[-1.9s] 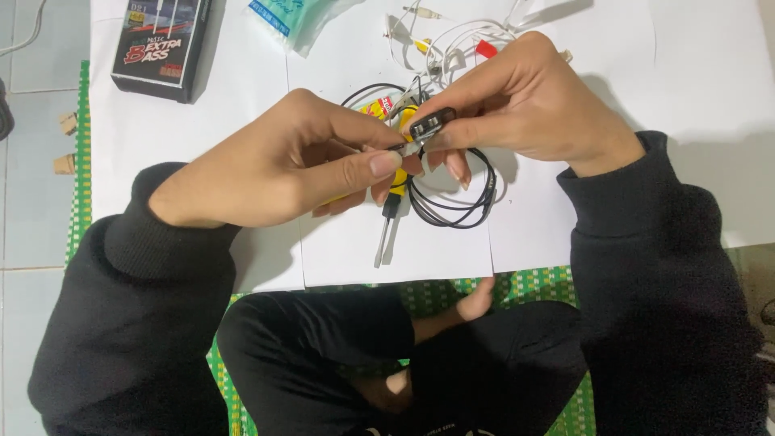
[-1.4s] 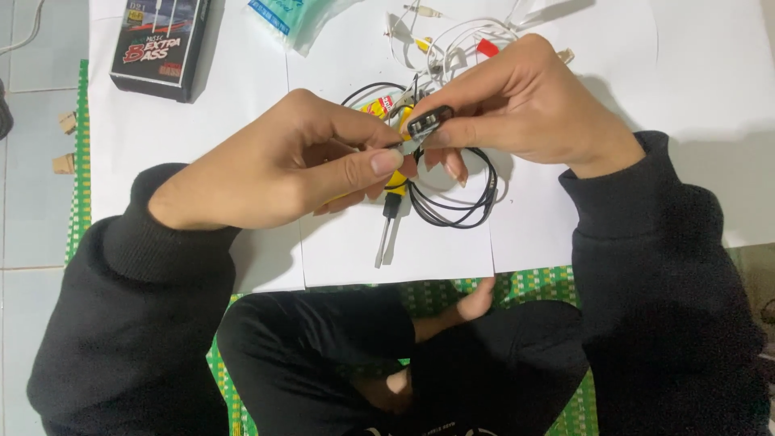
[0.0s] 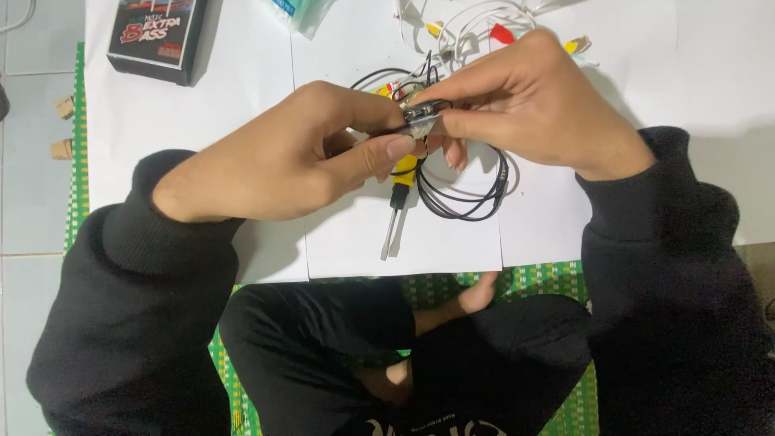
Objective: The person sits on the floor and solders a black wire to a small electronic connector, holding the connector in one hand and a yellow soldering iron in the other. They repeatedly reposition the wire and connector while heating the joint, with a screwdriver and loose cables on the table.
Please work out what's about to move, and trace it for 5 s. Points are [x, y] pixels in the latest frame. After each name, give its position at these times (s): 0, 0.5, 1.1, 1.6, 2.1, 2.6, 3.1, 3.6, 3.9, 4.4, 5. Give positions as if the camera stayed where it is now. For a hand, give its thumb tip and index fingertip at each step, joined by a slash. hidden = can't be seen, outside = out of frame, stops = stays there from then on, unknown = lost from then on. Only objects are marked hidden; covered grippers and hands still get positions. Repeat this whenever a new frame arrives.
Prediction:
yellow utility knife: [357, 148] [356, 150] [340, 132] [344, 140] [347, 151] [346, 164] [342, 178] [343, 182] [341, 185] stops
small black connector with black cable: [424, 113] [428, 113] [442, 90] [447, 87] [447, 99] [453, 96] [448, 108] [451, 111] [453, 112] [447, 123] [437, 125]
left hand: [403, 157]/[406, 167] [401, 159]/[409, 174] [392, 131]/[385, 157] [393, 115]/[417, 104] [399, 148]/[431, 90] [398, 155]/[432, 107] [399, 160]/[440, 99] [400, 160]/[442, 104] [400, 163]/[443, 106] [400, 178]/[431, 133] [400, 172]/[423, 140]
right hand: [440, 129]/[412, 105] [443, 129]/[421, 107] [448, 115]/[421, 80] [449, 111]/[428, 70] [447, 122]/[428, 83] [453, 119]/[453, 76] [458, 129]/[477, 92] [458, 133]/[482, 97] [457, 140]/[479, 101] [454, 144]/[465, 112] [446, 142]/[451, 118]

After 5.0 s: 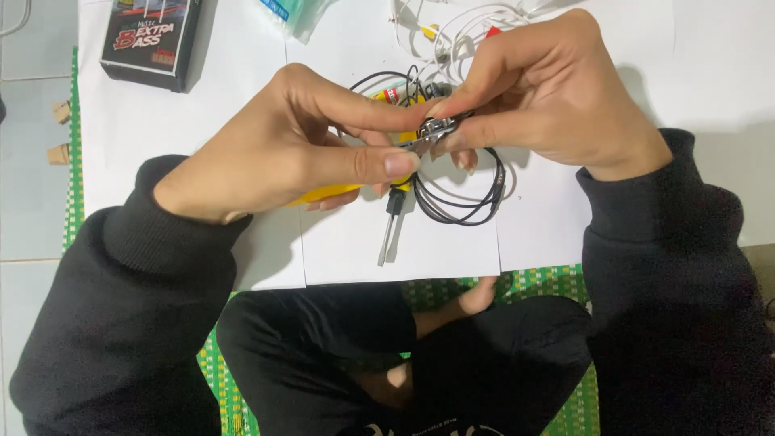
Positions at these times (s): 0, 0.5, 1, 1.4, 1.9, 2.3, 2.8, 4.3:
small black connector with black cable: [440, 125] [430, 112] [435, 126] [444, 128] [451, 130] [457, 123] [452, 124] [432, 116]
left hand: [403, 174]/[426, 140] [408, 157]/[430, 115] [403, 170]/[431, 130] [400, 182]/[430, 137] [399, 183]/[443, 135] [393, 176]/[448, 130] [395, 175]/[448, 134] [406, 168]/[434, 115]
right hand: [449, 141]/[454, 117] [444, 125]/[447, 104] [445, 138]/[448, 116] [454, 145]/[467, 121] [460, 150]/[479, 122] [464, 147]/[486, 119] [460, 144]/[472, 116] [444, 129]/[435, 110]

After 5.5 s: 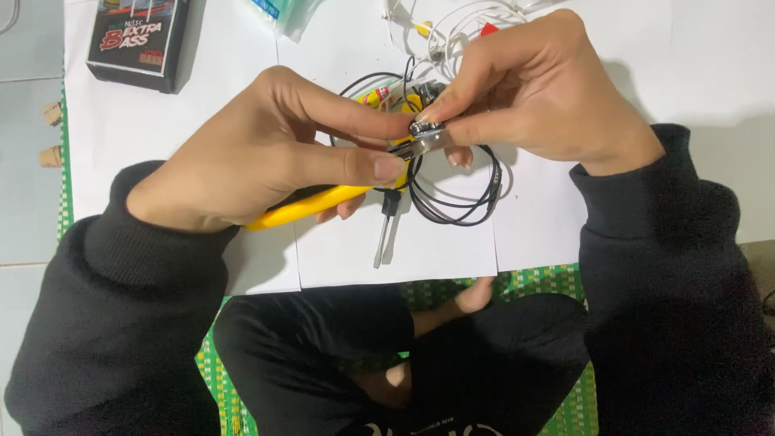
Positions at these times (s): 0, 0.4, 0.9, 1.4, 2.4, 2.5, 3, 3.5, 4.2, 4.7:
small black connector with black cable: [427, 127] [433, 126] [442, 126] [442, 128] [418, 115] [416, 117] [415, 114] [420, 122] [424, 133] [431, 121]
left hand: [387, 178]/[407, 149] [385, 183]/[413, 149] [380, 188]/[423, 147] [379, 191]/[419, 152] [388, 163]/[404, 125] [388, 163]/[404, 127] [392, 163]/[409, 123] [386, 170]/[406, 130] [386, 179]/[408, 149] [385, 178]/[414, 141]
right hand: [441, 137]/[443, 122] [445, 140]/[452, 119] [452, 147]/[478, 120] [454, 152]/[464, 121] [436, 128]/[422, 107] [431, 130]/[420, 113] [431, 116]/[417, 111] [437, 130]/[420, 114] [445, 141]/[439, 126] [447, 136]/[454, 114]

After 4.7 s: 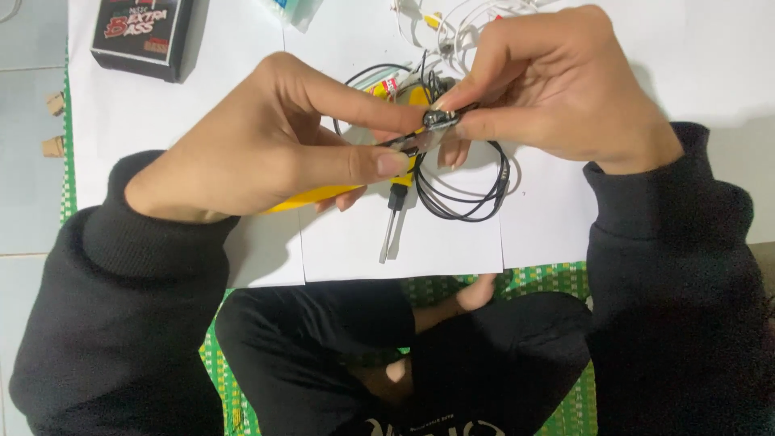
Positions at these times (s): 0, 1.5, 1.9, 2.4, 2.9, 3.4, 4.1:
small black connector with black cable: [441, 117] [441, 120] [436, 117] [431, 119] [429, 124] [434, 138] [443, 134]
left hand: [393, 175]/[424, 138] [391, 175]/[424, 141] [395, 173]/[420, 138] [395, 175]/[416, 137] [400, 174]/[416, 135] [394, 190]/[415, 155] [393, 186]/[420, 160]
right hand: [456, 133]/[465, 111] [455, 137]/[451, 112] [453, 133]/[451, 111] [448, 132]/[441, 116] [444, 132]/[427, 117] [453, 146]/[445, 130] [464, 148]/[461, 123]

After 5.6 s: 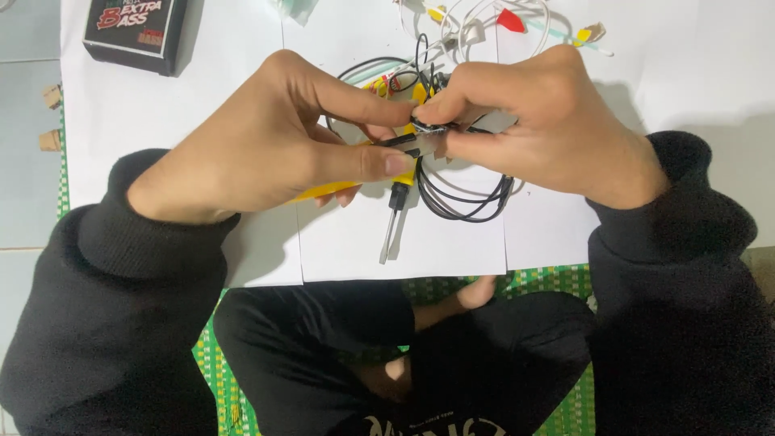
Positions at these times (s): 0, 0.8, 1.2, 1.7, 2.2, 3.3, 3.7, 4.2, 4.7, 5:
yellow utility knife: [334, 185] [333, 187] [333, 172] [315, 58] [338, 35] [344, 171] [340, 178] [343, 171] [346, 159] [347, 159]
small black connector with black cable: [430, 125] [436, 127] [442, 93] [480, 7] [446, 24] [436, 88] [440, 80] stops
left hand: [398, 171]/[420, 129] [391, 179]/[417, 150] [399, 146]/[424, 120] outside/[358, 23] outside/[359, 30] [400, 144]/[436, 103] [399, 138]/[443, 91] [401, 143]/[442, 91] stops
right hand: [444, 138]/[433, 118] [454, 141]/[449, 118] [453, 116]/[438, 72] [474, 40]/outside outside/[508, 2] [449, 117]/[440, 59] [451, 104]/[445, 57] [451, 103]/[447, 52] [453, 102]/[445, 47] [451, 97]/[453, 62]

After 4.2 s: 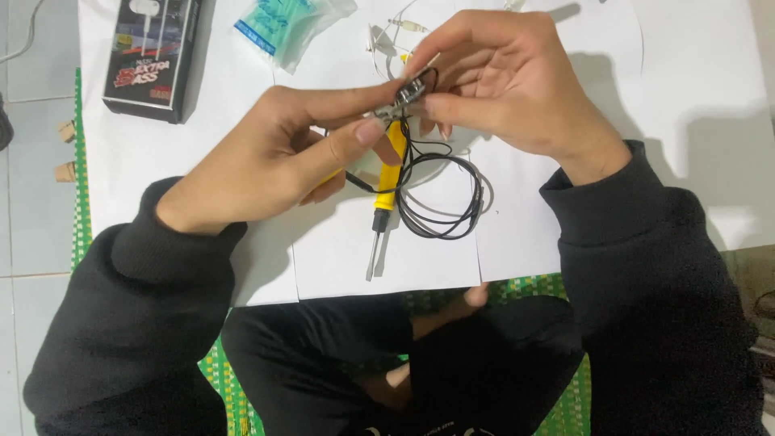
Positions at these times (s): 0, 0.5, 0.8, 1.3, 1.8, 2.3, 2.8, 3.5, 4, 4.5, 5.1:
yellow utility knife: [327, 170] [329, 159] [330, 159] [328, 169] [329, 168] [332, 162] [335, 147] [340, 139] [338, 140] [338, 140] [327, 171]
small black connector with black cable: [412, 91] [412, 91] [414, 90] [407, 95] [409, 82] [410, 79] [410, 75] [406, 76] [402, 79] [400, 80] [407, 82]
left hand: [374, 141]/[409, 99] [377, 144]/[406, 99] [379, 143]/[406, 99] [380, 149]/[399, 113] [378, 139]/[399, 101] [377, 140]/[402, 97] [373, 139]/[402, 91] [381, 131]/[399, 94] [378, 137]/[396, 97] [375, 135]/[395, 99] [374, 135]/[402, 105]
right hand: [423, 113]/[412, 68] [425, 112]/[411, 65] [423, 107]/[419, 77] [423, 114]/[420, 85] [419, 111]/[404, 68] [421, 104]/[402, 62] [419, 98]/[402, 61] [417, 100]/[400, 60] [414, 105]/[393, 70] [414, 104]/[392, 66] [410, 104]/[397, 65]

